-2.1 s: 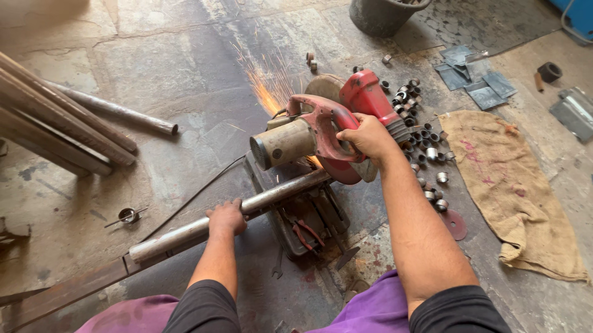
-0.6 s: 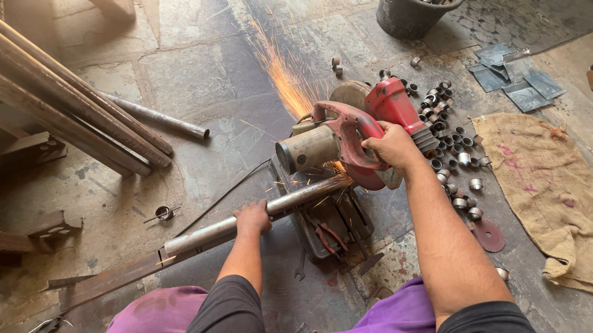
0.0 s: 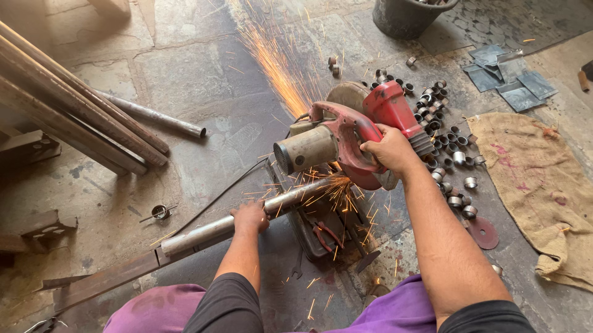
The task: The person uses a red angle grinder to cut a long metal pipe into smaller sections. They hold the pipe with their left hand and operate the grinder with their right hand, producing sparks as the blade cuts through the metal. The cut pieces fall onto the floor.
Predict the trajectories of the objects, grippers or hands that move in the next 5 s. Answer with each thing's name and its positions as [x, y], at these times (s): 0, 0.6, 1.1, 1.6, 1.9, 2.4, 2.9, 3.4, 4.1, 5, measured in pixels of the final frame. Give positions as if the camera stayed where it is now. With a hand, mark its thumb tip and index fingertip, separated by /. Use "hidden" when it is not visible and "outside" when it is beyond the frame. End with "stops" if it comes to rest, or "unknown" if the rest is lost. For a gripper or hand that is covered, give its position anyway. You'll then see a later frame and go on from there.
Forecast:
red chop saw: [348, 145] [347, 147] [345, 149] [345, 150] [345, 151] [346, 153] [346, 156] stops
right hand: [363, 148]/[360, 130] [362, 152]/[360, 136] [361, 158]/[361, 140] [364, 163]/[360, 142] [364, 166]/[361, 143] [364, 169]/[364, 146] [365, 174]/[364, 151] [366, 176]/[365, 155] stops

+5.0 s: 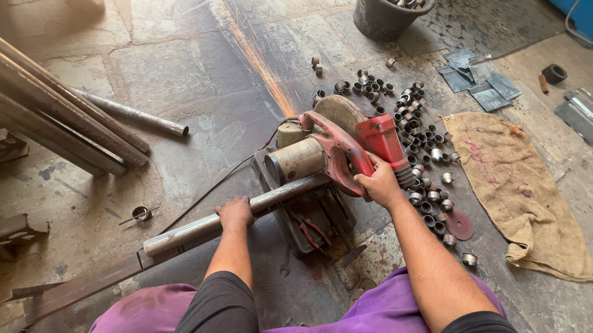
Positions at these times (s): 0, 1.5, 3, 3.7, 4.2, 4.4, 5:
red chop saw: [335, 156] [337, 120] stops
long steel pipe: [238, 212] [255, 204] [238, 194] [236, 210] [246, 207] [244, 207] [249, 203]
left hand: [252, 218]/[247, 202] [250, 215]/[249, 195] [236, 196]/[243, 179] [233, 222]/[235, 198] [251, 215]/[243, 200] [250, 216]/[242, 198] [258, 209]/[255, 190]
right hand: [356, 178]/[354, 156] [346, 114]/[340, 95] [344, 112]/[338, 98] [343, 113]/[338, 97] [344, 118]/[338, 102] [344, 118]/[339, 102] [344, 118]/[341, 108]

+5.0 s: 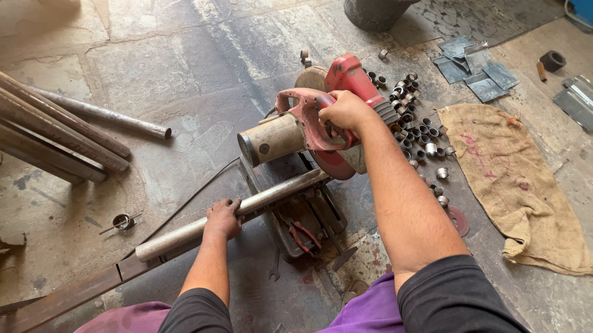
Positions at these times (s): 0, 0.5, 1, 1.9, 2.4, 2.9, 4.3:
red chop saw: [313, 125] [314, 131] [316, 133] [316, 135] [316, 136] stops
right hand: [323, 121]/[320, 111] [324, 126]/[325, 123] [327, 130]/[327, 126] [325, 132]/[326, 124] [326, 134]/[327, 127] [326, 135]/[327, 128] [328, 140]/[327, 130]

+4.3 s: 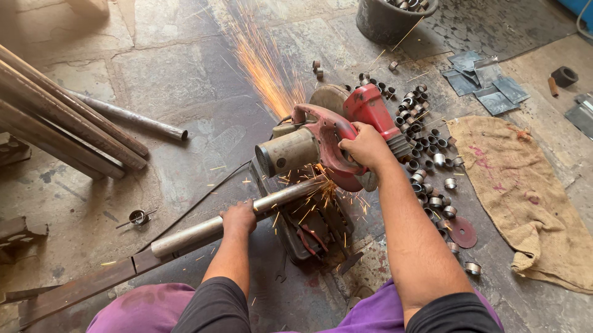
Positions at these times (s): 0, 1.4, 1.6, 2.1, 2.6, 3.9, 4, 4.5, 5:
red chop saw: [330, 143] [327, 151] [328, 153] [328, 155] [329, 154] [333, 159] stops
right hand: [341, 144]/[340, 134] [341, 157]/[342, 142] [341, 159]/[342, 144] [341, 163]/[342, 148] [341, 163]/[343, 148] [346, 169]/[350, 153] stops

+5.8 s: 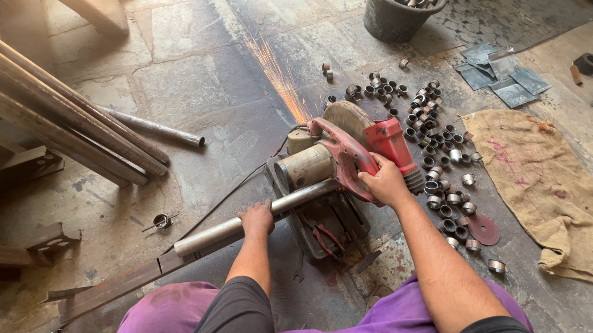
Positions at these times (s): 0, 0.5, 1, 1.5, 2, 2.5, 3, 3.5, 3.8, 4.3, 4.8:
red chop saw: [345, 162] [342, 152] [345, 132] [344, 133] [342, 132] [341, 133] [341, 141] [342, 143] stops
long steel pipe: [258, 216] [259, 218] [266, 218] [289, 231] [268, 218] stops
left hand: [263, 217]/[268, 202] [260, 221]/[258, 201] [260, 231]/[261, 209] [270, 237]/[286, 220] [259, 230]/[261, 207] [269, 227]/[267, 206] stops
right hand: [361, 174]/[363, 157] [356, 155]/[354, 146] [352, 119]/[352, 119] [350, 119]/[350, 117] [348, 120]/[349, 117] [349, 121]/[348, 120] [353, 135]/[354, 134] [354, 138]/[355, 132] stops

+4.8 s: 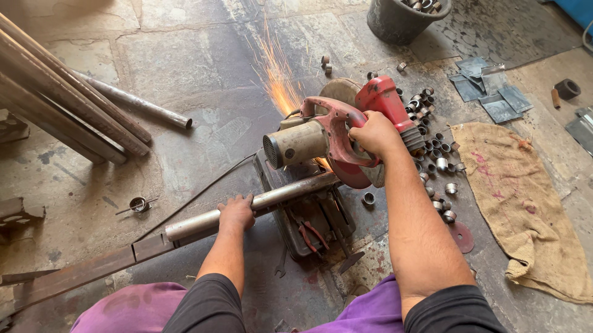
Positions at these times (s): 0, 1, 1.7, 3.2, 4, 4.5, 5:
red chop saw: [337, 137] [337, 138] [337, 139] [338, 146] [339, 149] [338, 151] [339, 154]
right hand: [353, 135]/[354, 128] [354, 136]/[355, 130] [354, 138]/[355, 132] [355, 150]/[358, 142] [356, 156]/[360, 147] [356, 159]/[361, 148] [355, 162]/[360, 151]

